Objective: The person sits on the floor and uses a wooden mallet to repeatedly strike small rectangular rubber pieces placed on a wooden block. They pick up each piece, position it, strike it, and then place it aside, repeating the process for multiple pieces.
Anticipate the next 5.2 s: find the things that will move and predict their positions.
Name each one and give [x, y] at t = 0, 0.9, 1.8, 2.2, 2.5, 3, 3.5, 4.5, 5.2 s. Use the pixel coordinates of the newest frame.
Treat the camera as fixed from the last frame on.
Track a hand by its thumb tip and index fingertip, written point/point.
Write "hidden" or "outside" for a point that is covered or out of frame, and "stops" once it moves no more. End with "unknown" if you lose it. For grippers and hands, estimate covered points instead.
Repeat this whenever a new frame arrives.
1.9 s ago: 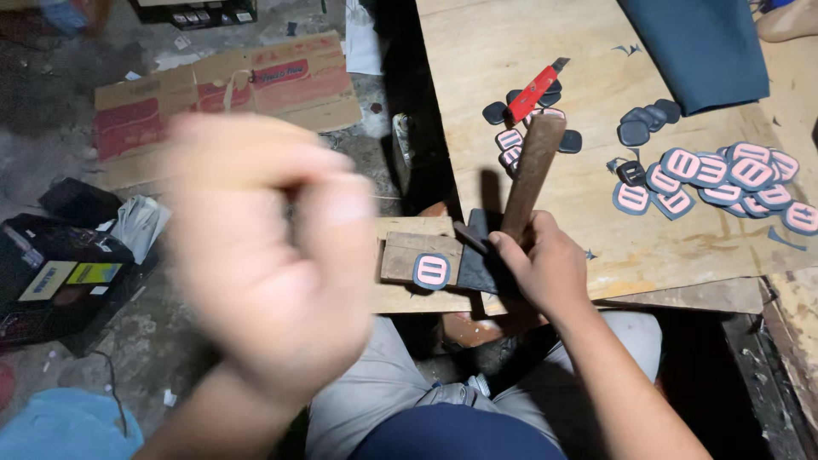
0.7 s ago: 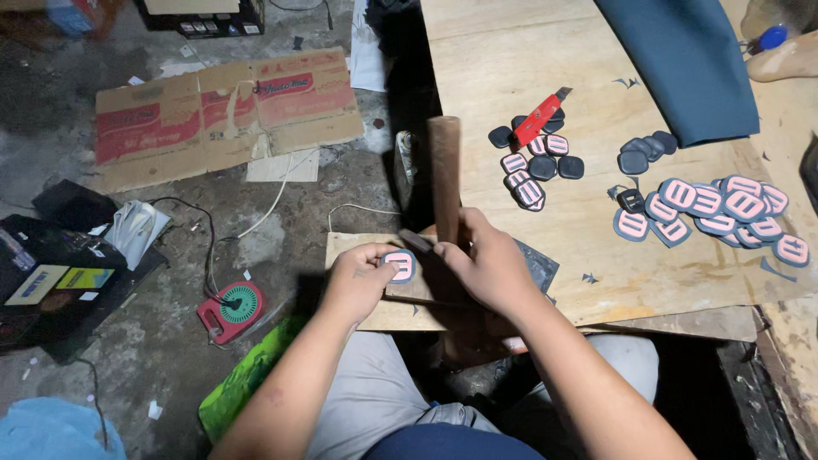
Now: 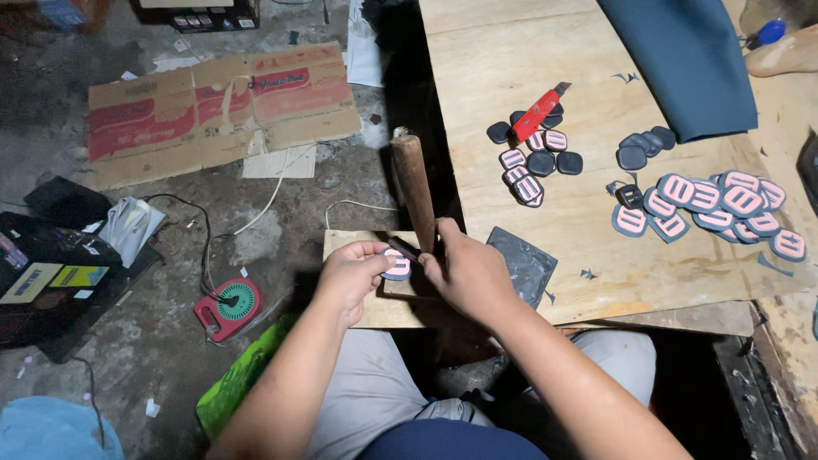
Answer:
wooden-handled hammer: [419, 211] [409, 211] [394, 199] [390, 199] [399, 212] [404, 208] [403, 204] [402, 209] [410, 217]
right hand: [424, 257]/[440, 228] [425, 260]/[437, 233] [414, 250]/[420, 220] [415, 247]/[420, 216] [426, 259]/[433, 231] [423, 259]/[431, 230] [419, 256]/[427, 225] [419, 260]/[426, 229] [428, 266]/[440, 241]

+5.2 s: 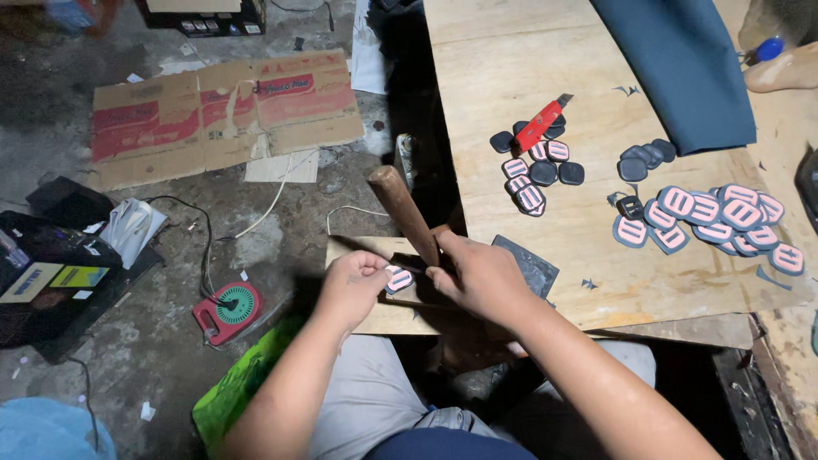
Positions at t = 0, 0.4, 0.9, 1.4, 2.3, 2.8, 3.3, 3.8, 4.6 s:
wooden-handled hammer: [413, 224] [419, 225] [413, 215] [412, 216] [394, 226] [405, 222] [416, 223] [406, 213] [406, 229]

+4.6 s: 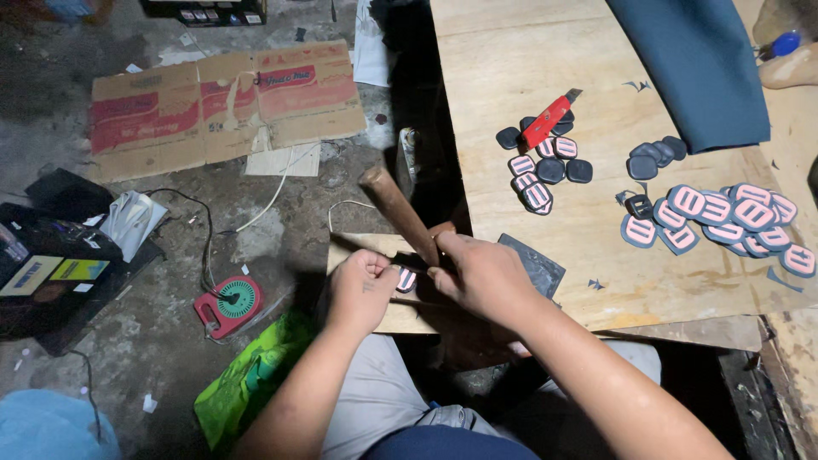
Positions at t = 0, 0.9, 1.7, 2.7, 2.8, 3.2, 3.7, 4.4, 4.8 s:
wooden-handled hammer: [409, 226] [402, 212] [428, 220] [415, 230] [452, 228] [550, 330] [510, 329] [487, 304] [501, 295]
pink and dark rubber buckle piece: [404, 279] [403, 274] [406, 278] [407, 282] [407, 279] [445, 296] [452, 299] [454, 296] [444, 296]
left hand: [395, 267]/[391, 266] [397, 273]/[398, 269] [397, 272]/[392, 267] [401, 274]/[389, 267] [402, 274]/[391, 264] [437, 289]/[434, 283] [449, 320]/[453, 305] [444, 327]/[450, 315] [453, 317]/[446, 298]
right hand: [434, 275]/[444, 250] [428, 265]/[439, 242] [445, 268]/[446, 236] [442, 279]/[452, 254] [456, 275]/[467, 252] [572, 326]/[547, 293] [500, 349]/[499, 312] [479, 323]/[480, 310] [502, 325]/[496, 300]

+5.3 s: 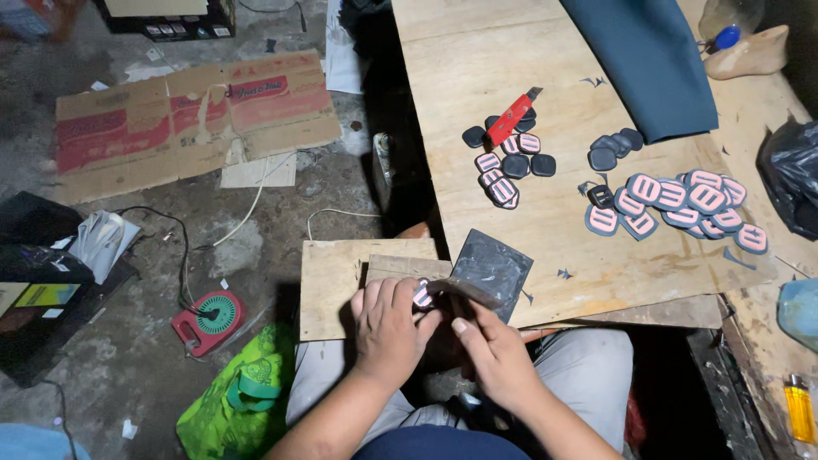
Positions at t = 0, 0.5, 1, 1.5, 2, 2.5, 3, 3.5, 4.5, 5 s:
wooden-handled hammer: [464, 304] [492, 298] [496, 295] [480, 308] [488, 313] [480, 320] [516, 342] [539, 339] [509, 342] [556, 328]
pink and dark rubber buckle piece: [422, 294] [423, 293] [430, 296] [430, 299] [432, 297] [434, 293] [426, 289] [443, 307] [471, 354] [522, 315]
left hand: [436, 314]/[418, 281] [430, 314]/[423, 278] [428, 315]/[428, 291] [440, 317]/[431, 305] [434, 315]/[426, 287] [441, 313]/[425, 290] [421, 292]/[424, 302] [437, 313]/[447, 312] [469, 374]/[462, 367] [427, 318]/[438, 238]
right hand: [461, 325]/[455, 304] [493, 319]/[494, 305] [480, 317]/[483, 288] [479, 331]/[475, 305] [483, 336]/[483, 308] [478, 342]/[477, 320] [519, 316]/[500, 305] [540, 310]/[518, 302] [480, 367]/[481, 347] [524, 322]/[536, 312]

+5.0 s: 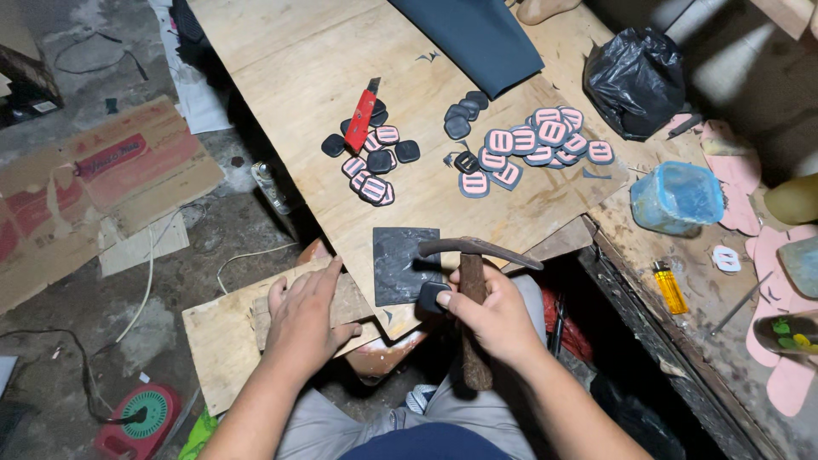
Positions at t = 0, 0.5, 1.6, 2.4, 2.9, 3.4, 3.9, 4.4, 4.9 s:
wooden-handled hammer: [473, 294] [480, 287] [474, 164] [421, 273] [416, 328] [396, 269] [412, 315] [421, 324] [491, 258]
pink and dark rubber buckle piece: [433, 296] [440, 289] [467, 109] stops
pink and dark rubber buckle piece: hidden hidden hidden hidden [278, 312] [295, 340] [311, 358] [336, 357] [298, 323]
pink and dark rubber buckle piece: hidden hidden hidden hidden [265, 307] [265, 307] [302, 322] [334, 302] [461, 194]
pink and dark rubber buckle piece: hidden hidden hidden hidden [257, 325] [257, 325] [257, 325] [346, 304] [479, 212]
wooden block: [312, 307] [311, 313] [312, 315] [301, 320] stops
left hand: [356, 333]/[337, 252] [345, 340]/[338, 274] [368, 334]/[347, 273] [381, 303]/[368, 283] [274, 316]/[268, 302] [288, 338]/[292, 318] [302, 358]/[313, 322] [329, 354]/[344, 316] [295, 330]/[285, 308]
right hand: [444, 299]/[452, 285] [453, 292]/[460, 277] [467, 185]/[491, 162] [414, 296]/[420, 275] [407, 315]/[377, 295] [369, 292]/[373, 272] [390, 325]/[374, 306] [389, 342]/[368, 312] [482, 226]/[461, 223]

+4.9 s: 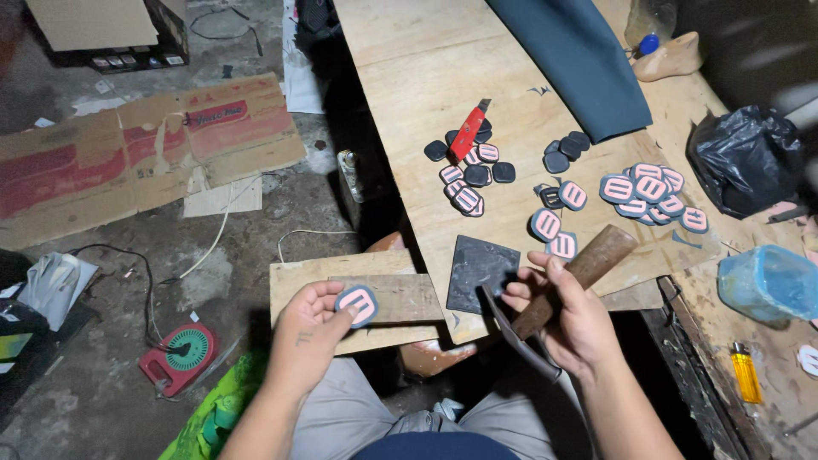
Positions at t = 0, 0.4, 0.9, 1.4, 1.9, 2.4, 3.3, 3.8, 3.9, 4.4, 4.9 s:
wooden-handled hammer: [557, 294] [541, 276] [383, 215] [339, 223] [335, 234] [326, 236] [324, 244] [332, 246] [330, 238] [334, 234] [338, 236]
pink and dark rubber buckle piece: [357, 304] [341, 299] [344, 288] [342, 292] [341, 294] [344, 295] stops
left hand: [353, 310]/[348, 287] [333, 299]/[338, 289] [339, 285]/[342, 272] [339, 282]/[337, 274] [334, 285]/[335, 281] [339, 286]/[336, 285] [336, 293]/[330, 293] [336, 295]/[330, 290] [336, 293]/[333, 292] stops
right hand: [557, 261]/[534, 253] [496, 278]/[500, 262] [381, 264]/[398, 239] [359, 278]/[373, 254] [360, 283]/[371, 261] [365, 286]/[373, 259] [367, 286]/[369, 261] [371, 286]/[377, 263] [368, 285]/[374, 262] stops

